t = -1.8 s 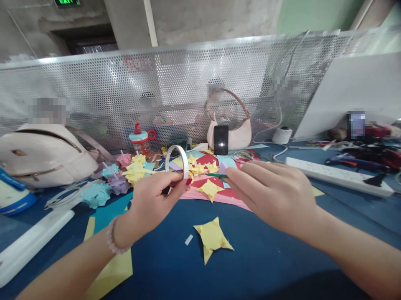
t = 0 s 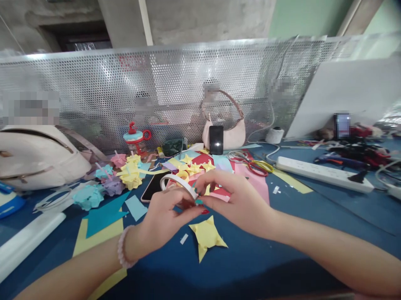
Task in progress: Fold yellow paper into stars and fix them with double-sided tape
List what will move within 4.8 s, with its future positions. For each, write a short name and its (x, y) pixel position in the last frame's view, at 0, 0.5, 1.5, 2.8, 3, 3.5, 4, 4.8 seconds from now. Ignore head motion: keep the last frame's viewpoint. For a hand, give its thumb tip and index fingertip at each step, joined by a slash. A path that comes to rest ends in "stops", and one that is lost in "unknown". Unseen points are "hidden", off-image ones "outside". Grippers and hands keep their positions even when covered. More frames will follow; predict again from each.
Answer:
white double-sided tape roll: (179, 189) (179, 188) (177, 190) (186, 190) (186, 192) (187, 216) (173, 204) (172, 215)
yellow four-pointed paper star: (207, 236) (207, 236) (207, 236) (207, 236) (207, 236) (207, 236) (206, 235) (202, 185)
left hand: (202, 204)/(195, 207) (203, 201)/(196, 205) (200, 200)/(197, 204) (199, 204)/(188, 210) (198, 204)/(188, 210) (198, 223)/(185, 232) (183, 210)/(177, 217) (197, 194)/(198, 179)
right hand: (205, 194)/(200, 195) (203, 195)/(197, 194) (201, 196)/(197, 198) (206, 186)/(205, 190) (206, 185)/(204, 189) (209, 178)/(207, 185) (209, 225)/(191, 211) (211, 181)/(209, 163)

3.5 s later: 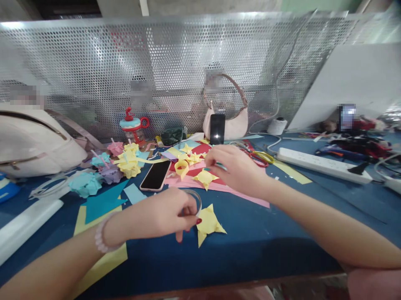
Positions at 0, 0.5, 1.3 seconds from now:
white double-sided tape roll: (189, 204) (172, 192) (172, 204)
yellow four-pointed paper star: (208, 223) (206, 223) (204, 173)
left hand: (199, 212)/(186, 220) (182, 199)/(177, 205) (198, 183)/(199, 168)
right hand: (211, 166)/(209, 173) (209, 213)/(191, 200) (214, 169)/(211, 151)

